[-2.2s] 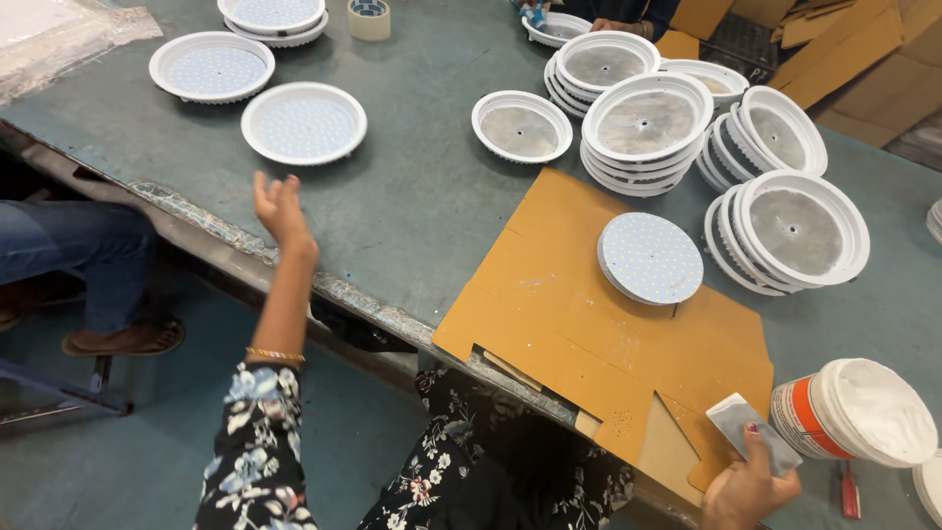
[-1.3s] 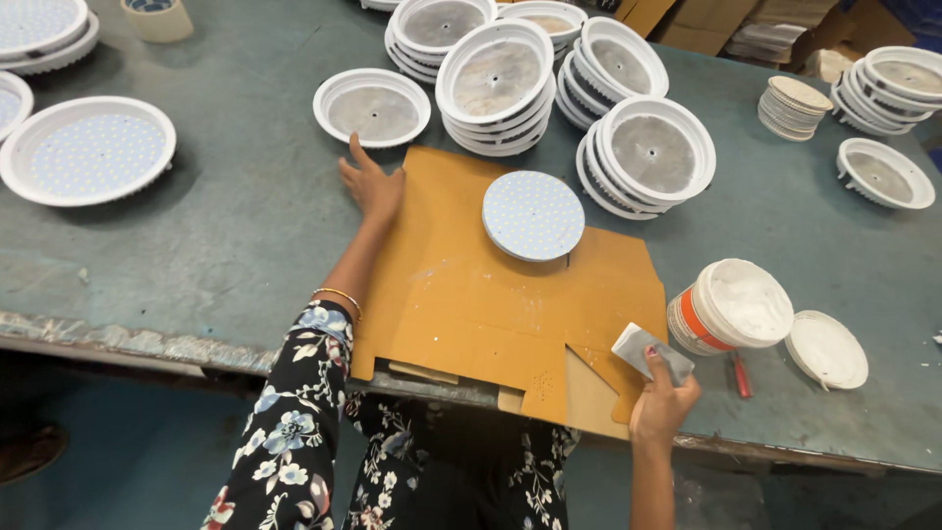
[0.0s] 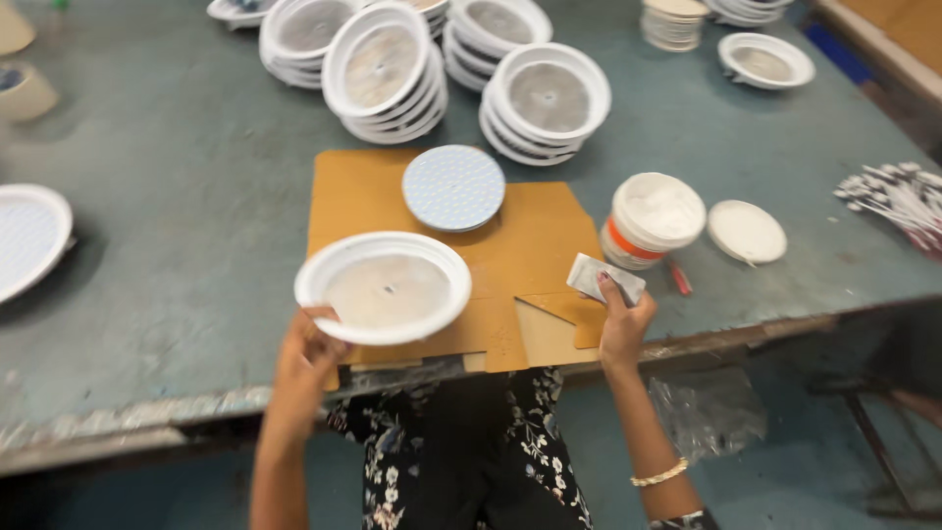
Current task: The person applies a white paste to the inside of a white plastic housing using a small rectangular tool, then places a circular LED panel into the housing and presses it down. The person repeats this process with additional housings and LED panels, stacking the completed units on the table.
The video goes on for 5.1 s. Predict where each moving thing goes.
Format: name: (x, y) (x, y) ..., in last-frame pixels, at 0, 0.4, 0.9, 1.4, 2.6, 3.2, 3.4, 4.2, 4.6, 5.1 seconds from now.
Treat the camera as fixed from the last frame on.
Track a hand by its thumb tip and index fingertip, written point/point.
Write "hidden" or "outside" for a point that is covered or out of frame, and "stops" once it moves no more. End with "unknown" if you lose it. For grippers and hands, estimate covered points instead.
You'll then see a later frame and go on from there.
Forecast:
white round lamp housing: (384, 289) (452, 321) (449, 320) (448, 317) (448, 322) (455, 310) (458, 314) (481, 337) (495, 330) (500, 319)
small rectangular metal scraper: (605, 280) (668, 185) (651, 211) (656, 194) (672, 187) (484, 288) (474, 293) (520, 285) (505, 296) (506, 376)
left hand: (349, 340)/(337, 316) (404, 366)/(398, 330) (389, 280)/(385, 269) (385, 284)/(382, 262) (400, 277)/(414, 283) (391, 281)/(419, 267) (392, 290)/(414, 274) (458, 340)/(443, 306) (463, 309)/(458, 287) (450, 275)/(461, 277)
right hand: (609, 275)/(615, 272) (683, 190)/(673, 174) (654, 220)/(639, 208) (649, 200)/(650, 184) (672, 177)/(680, 166) (487, 302)/(475, 271) (483, 329)/(468, 294) (518, 279)/(522, 291) (497, 307)/(489, 285) (524, 380)/(485, 359)

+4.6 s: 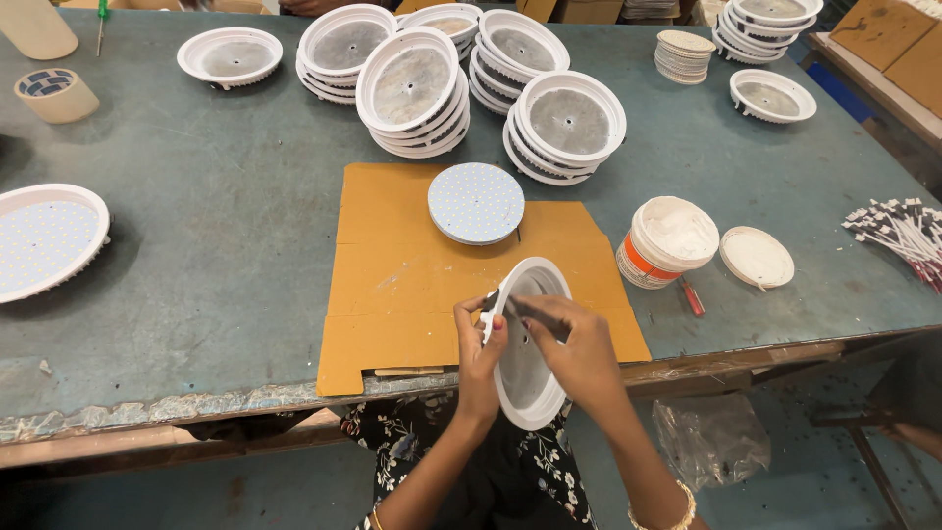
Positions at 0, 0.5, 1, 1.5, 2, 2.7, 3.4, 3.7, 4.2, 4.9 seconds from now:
small rectangular metal scraper: (536, 311) (533, 388) (559, 334) (560, 403) (564, 339) (540, 324) (536, 298) (510, 352) (509, 366) (530, 309)
left hand: (497, 321)/(489, 301) (480, 289)/(489, 291) (487, 299)/(491, 297) (519, 328)/(502, 309) (499, 324)/(486, 307) (490, 330)/(480, 313) (487, 334)/(479, 315) (477, 318)/(476, 304) (477, 292)/(484, 289) (491, 287)/(495, 284)
right hand: (528, 321)/(520, 300) (549, 392)/(514, 370) (576, 348)/(556, 323) (555, 405)/(550, 393) (562, 345)/(550, 325) (548, 341)/(545, 322) (524, 300)/(530, 298) (515, 359)/(498, 332) (524, 378)/(491, 346) (538, 314)/(521, 292)

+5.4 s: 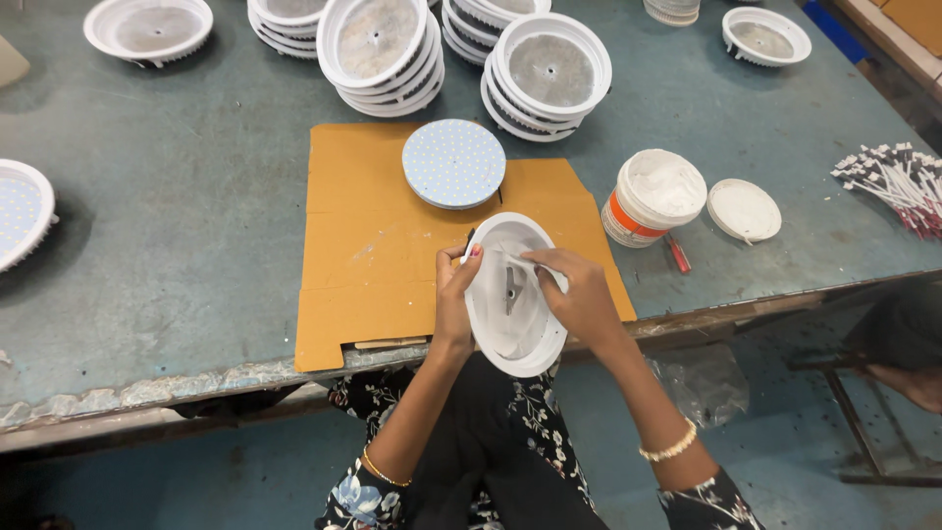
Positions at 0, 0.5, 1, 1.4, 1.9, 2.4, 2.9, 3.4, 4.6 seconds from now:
white round lamp housing: (515, 293) (512, 295) (512, 297) (514, 299) (509, 303) (514, 305) (506, 309) (492, 285) (489, 281)
small rectangular metal scraper: (531, 266) (541, 305) (542, 333) (537, 308) (541, 287) (547, 343) (537, 268) (573, 292) (669, 171)
left hand: (473, 254)/(474, 249) (469, 259)/(469, 254) (470, 264)/(467, 259) (473, 272)/(468, 262) (467, 279)/(460, 266) (473, 293)/(463, 271) (460, 301)/(453, 282) (442, 247)/(441, 249) (504, 147)/(448, 107)
right hand: (541, 273)/(525, 255) (546, 312)/(533, 294) (548, 340)/(532, 320) (545, 319)/(543, 295) (551, 290)/(535, 271) (546, 347)/(541, 327) (537, 268)/(529, 247) (571, 292)/(569, 277) (667, 173)/(679, 143)

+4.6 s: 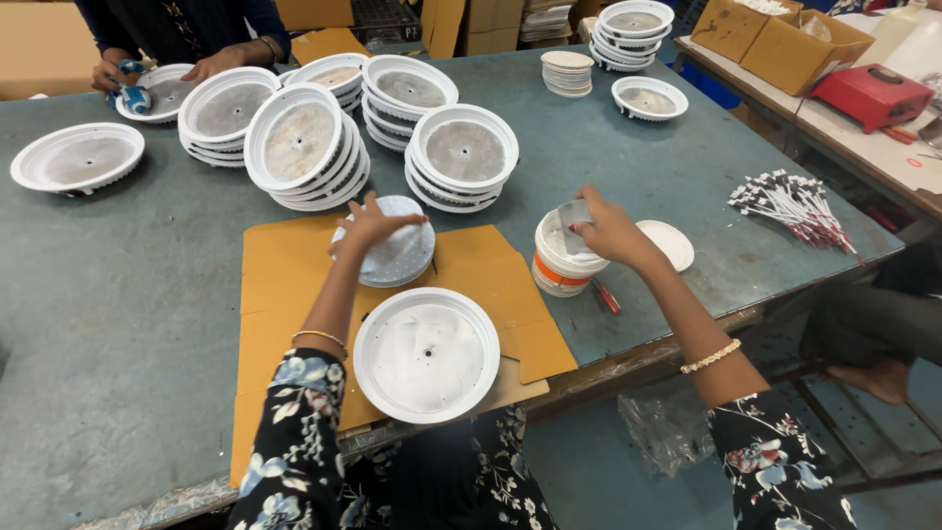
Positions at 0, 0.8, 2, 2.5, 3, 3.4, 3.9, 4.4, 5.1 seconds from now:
circular LED panel: (386, 238) (316, 353) (366, 384) (364, 395) (365, 408) (390, 392) (380, 406) (368, 394) (373, 382)
small rectangular metal scraper: (575, 225) (568, 233) (377, 361) (429, 337) (425, 359) (408, 433) (424, 360) (430, 416) (437, 413)
left hand: (425, 224)/(370, 194) (230, 346)/(288, 304) (311, 396)/(355, 354) (331, 408)/(375, 351) (352, 407)/(382, 333) (358, 385)/(394, 349) (323, 386)/(381, 350) (309, 388)/(361, 347) (364, 400)/(370, 334)
right hand: (574, 227)/(579, 199) (566, 237)/(570, 209) (396, 408)/(370, 369) (432, 337)/(433, 346) (408, 370)/(409, 350) (406, 426)/(383, 401) (439, 360)/(410, 344) (459, 417)/(432, 394) (426, 422)/(429, 407)

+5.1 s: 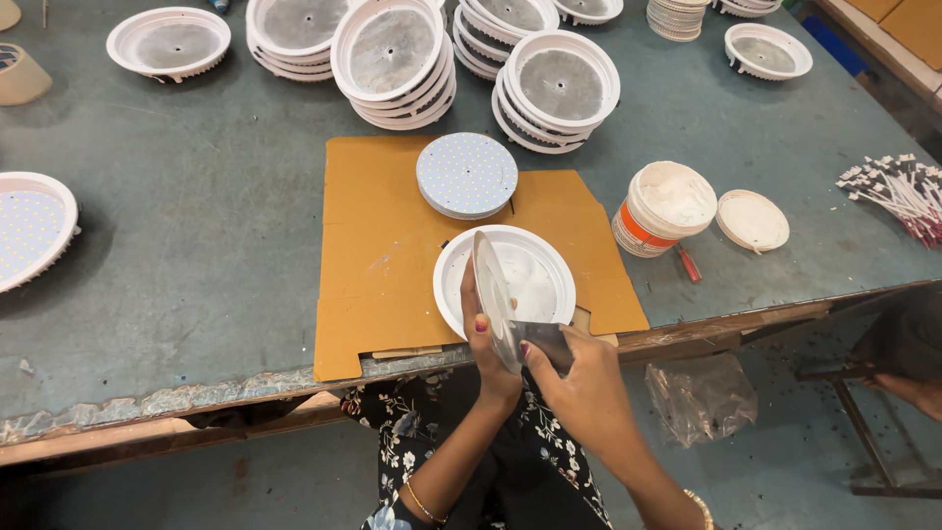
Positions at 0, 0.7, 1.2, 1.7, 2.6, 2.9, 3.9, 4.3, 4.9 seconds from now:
circular LED panel: (496, 302) (493, 309) (496, 313) (504, 313) (519, 314) (511, 313) (512, 301) (497, 293) (537, 279)
small rectangular metal scraper: (540, 343) (526, 350) (524, 371) (539, 357) (555, 294) (559, 355) (562, 378) (544, 308) (628, 257)
left hand: (478, 318)/(477, 258) (440, 295)/(479, 273) (447, 307)/(481, 284) (455, 311)/(492, 287) (462, 307)/(505, 279) (454, 307)/(494, 275) (443, 279)/(494, 254) (425, 276)/(477, 246) (568, 307)/(553, 246)
right hand: (530, 348)/(530, 336) (546, 359)/(522, 335) (533, 375)/(516, 349) (545, 364)/(530, 342) (565, 302)/(547, 281) (569, 362)/(552, 336) (575, 380)/(538, 358) (564, 328)/(534, 287) (637, 256)/(628, 253)

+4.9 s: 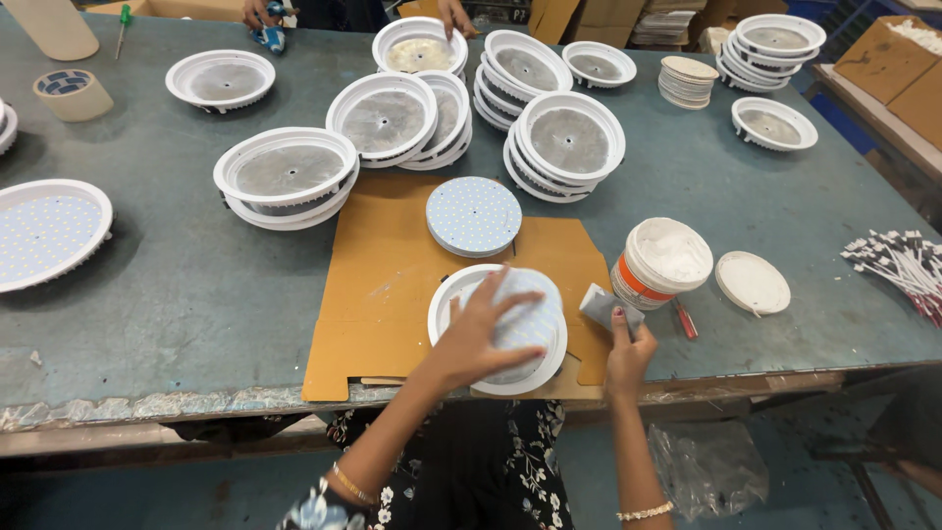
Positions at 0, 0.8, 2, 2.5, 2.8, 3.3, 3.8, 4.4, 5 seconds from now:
white round lamp housing: (496, 327) (508, 319) (417, 348) (419, 347) (421, 359) (436, 359) (452, 354) stops
circular LED panel: (511, 324) (501, 321) (422, 351) (424, 351) (425, 360) (438, 355) (449, 349) stops
small rectangular metal scraper: (611, 311) (611, 306) (588, 307) (570, 304) (561, 310) (551, 299) stops
red-handled screwdriver: (684, 318) (684, 318) (684, 318) (684, 318) (684, 318) (670, 311) (523, 314) (502, 301) (499, 274)
left hand: (538, 355)/(531, 293) (454, 323)/(449, 309) (386, 320)/(384, 303) (391, 319)/(395, 300) (399, 321)/(403, 303) (414, 328)/(418, 305) (427, 324)/(426, 300) stops
right hand: (620, 310)/(612, 306) (627, 302)/(631, 298) (589, 314)/(582, 314) (571, 311)/(586, 304) (578, 320)/(593, 307) (680, 304)/(685, 314) (548, 338)/(551, 324) (527, 327)/(530, 316) (524, 281)/(531, 289)

